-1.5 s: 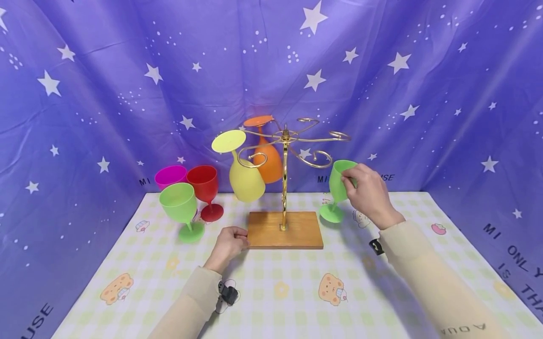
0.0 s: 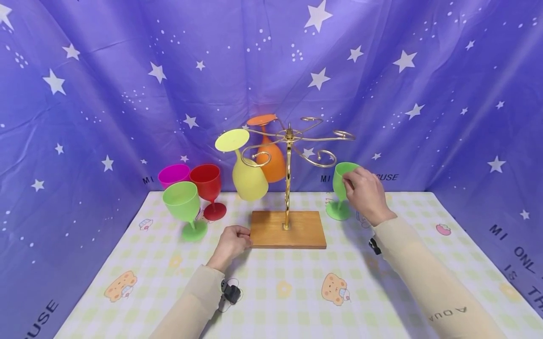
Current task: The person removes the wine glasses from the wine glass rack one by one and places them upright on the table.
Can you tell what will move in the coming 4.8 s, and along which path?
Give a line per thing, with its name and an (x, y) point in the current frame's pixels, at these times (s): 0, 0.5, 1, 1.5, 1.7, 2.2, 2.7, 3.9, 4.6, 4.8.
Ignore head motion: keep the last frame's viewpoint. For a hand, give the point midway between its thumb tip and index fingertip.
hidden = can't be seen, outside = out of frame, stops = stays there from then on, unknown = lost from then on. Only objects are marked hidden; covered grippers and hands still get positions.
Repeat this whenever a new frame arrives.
right hand: (352, 179) (353, 180) (354, 179) (351, 178) (349, 179) (346, 187) (345, 197) (337, 213) (335, 217) (333, 220)

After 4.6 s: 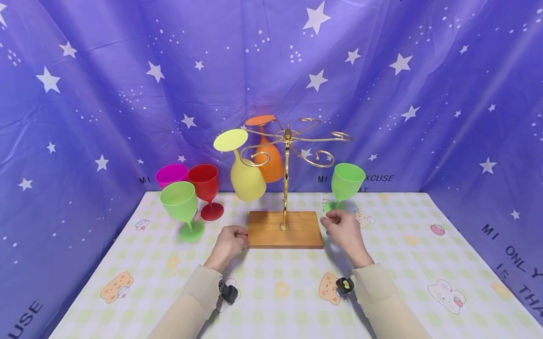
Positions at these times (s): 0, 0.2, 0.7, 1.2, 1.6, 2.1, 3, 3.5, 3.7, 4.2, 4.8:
left hand: (255, 240) (255, 240) (255, 236) (253, 227) (252, 222) (251, 217) (247, 205) (242, 197) (241, 194) (231, 177) (226, 157)
right hand: (332, 218) (331, 220) (330, 224) (328, 229) (327, 233) stops

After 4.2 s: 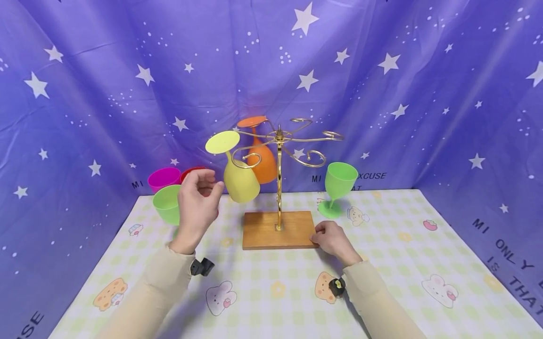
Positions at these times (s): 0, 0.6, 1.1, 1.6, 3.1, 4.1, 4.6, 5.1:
left hand: (223, 179) (218, 159) (221, 151) (224, 150) (226, 151) (230, 153) (225, 151) (222, 145)

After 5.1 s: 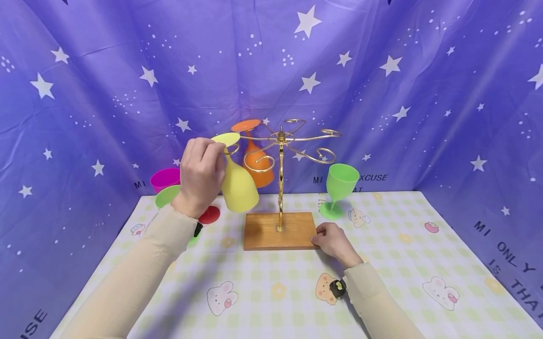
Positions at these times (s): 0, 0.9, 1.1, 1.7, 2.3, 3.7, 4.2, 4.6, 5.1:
yellow plastic wine glass: (237, 180) (239, 175) (242, 174) (247, 179) (252, 181) (249, 192) (250, 195) (250, 198) (253, 208)
left hand: (225, 146) (228, 139) (231, 138) (234, 141) (240, 143) (232, 159) (231, 166) (230, 173) (230, 185)

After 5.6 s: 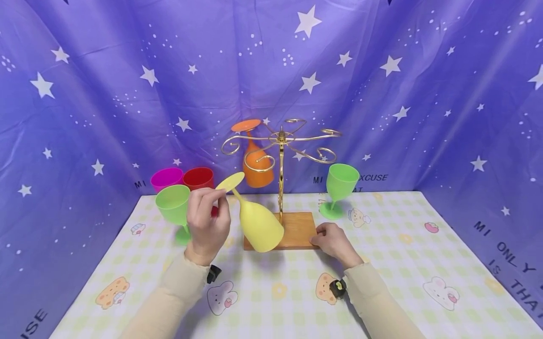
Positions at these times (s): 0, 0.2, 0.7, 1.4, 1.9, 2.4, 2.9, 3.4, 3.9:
yellow plastic wine glass: (255, 218) (258, 221) (261, 229) (264, 232) (263, 230) (263, 227) (265, 227) (264, 223) (266, 223)
left hand: (229, 193) (229, 198) (230, 206) stops
right hand: (322, 237) (322, 237) (322, 237) (321, 229) (318, 225) (311, 225) (303, 226) (298, 231) (298, 234)

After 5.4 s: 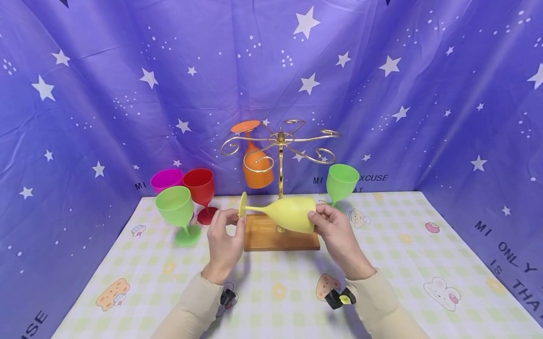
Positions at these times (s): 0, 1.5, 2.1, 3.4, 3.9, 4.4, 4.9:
yellow plastic wine glass: (284, 213) (296, 211) (298, 212) (305, 221) (317, 218) (329, 215) (343, 209)
left hand: (247, 216) (254, 223) (254, 226) (254, 240) stops
right hand: (317, 216) (328, 208) (330, 207) (330, 210) (340, 206) (352, 201) (366, 197)

